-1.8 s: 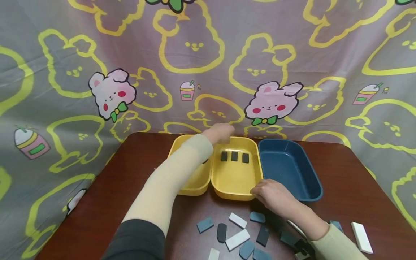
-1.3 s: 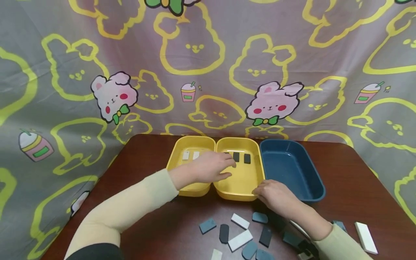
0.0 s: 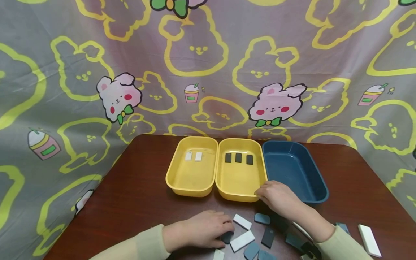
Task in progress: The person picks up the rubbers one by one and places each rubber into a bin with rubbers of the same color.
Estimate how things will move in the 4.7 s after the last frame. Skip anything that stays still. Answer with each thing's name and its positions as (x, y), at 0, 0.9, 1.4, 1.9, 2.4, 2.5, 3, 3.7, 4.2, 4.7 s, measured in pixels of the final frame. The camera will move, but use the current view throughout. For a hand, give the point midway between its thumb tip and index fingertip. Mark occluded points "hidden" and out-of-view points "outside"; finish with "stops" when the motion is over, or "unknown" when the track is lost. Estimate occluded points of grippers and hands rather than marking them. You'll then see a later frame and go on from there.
black rounded rubber: (227, 236) (225, 222) (233, 194) (229, 168) (230, 167) (229, 168) (229, 173) stops
left hand: (230, 241) (229, 224) (237, 196) (232, 171) (232, 168) (233, 168) (232, 172) (232, 174) (233, 170) (218, 181)

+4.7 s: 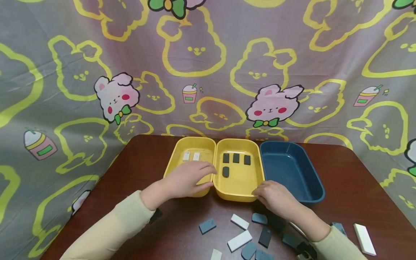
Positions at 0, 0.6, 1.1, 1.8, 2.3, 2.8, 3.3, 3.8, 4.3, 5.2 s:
blue rectangular rubber: (207, 226) (207, 226) (207, 228) (209, 224) (217, 201) (244, 170) (262, 158) hidden hidden hidden
left hand: (216, 181) (209, 227) (207, 228) (210, 224) (219, 203) (246, 173) (264, 161) (275, 163) stops
right hand: (255, 198) (255, 199) (255, 199) (255, 198) (259, 192) (302, 170) (317, 182) (320, 185) stops

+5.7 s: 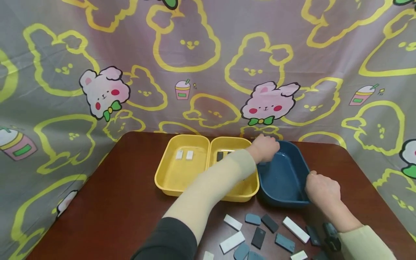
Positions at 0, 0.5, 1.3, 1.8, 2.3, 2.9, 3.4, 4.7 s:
blue rounded rubber: (253, 219) (253, 219) (253, 219) hidden hidden (254, 228) (252, 222) (275, 155)
left hand: (274, 152) (265, 150) (254, 219) (259, 232) (256, 229) (255, 229) (253, 223) (278, 157)

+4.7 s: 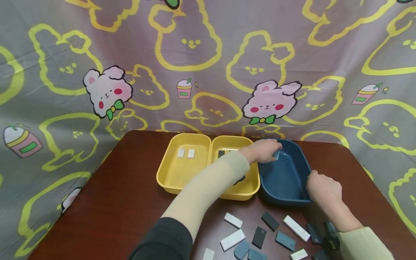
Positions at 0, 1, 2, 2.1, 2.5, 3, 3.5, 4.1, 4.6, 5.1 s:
left hand: (279, 156) (281, 167) (281, 175) (281, 174) (277, 172) (276, 168) (267, 159) (244, 173) (238, 220) (234, 224)

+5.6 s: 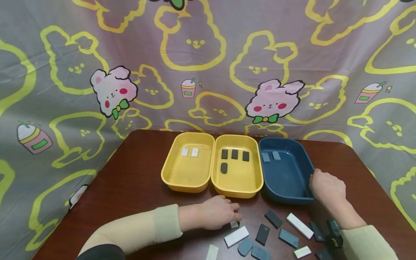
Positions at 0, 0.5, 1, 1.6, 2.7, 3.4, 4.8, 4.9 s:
white rectangular rubber: (234, 223) (234, 223) (232, 222) (218, 205) (201, 149) hidden (205, 153) (205, 153)
left hand: (235, 221) (236, 225) (233, 224) (220, 207) (202, 149) (205, 154) (199, 195) (204, 211)
right hand: (316, 181) (316, 181) (316, 180) (298, 165) (208, 187) (209, 189) stops

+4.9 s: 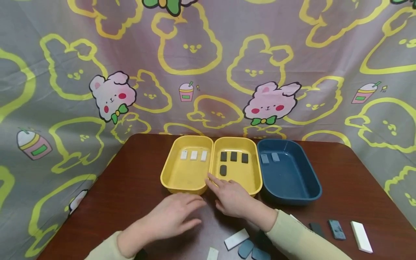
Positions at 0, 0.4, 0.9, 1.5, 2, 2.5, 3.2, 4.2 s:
off-white rectangular rubber: (213, 255) (213, 255) hidden hidden (206, 247) (185, 192) (180, 163) (181, 168)
left hand: (203, 213) (216, 252) outside outside (207, 246) (187, 195) (181, 166) (180, 170)

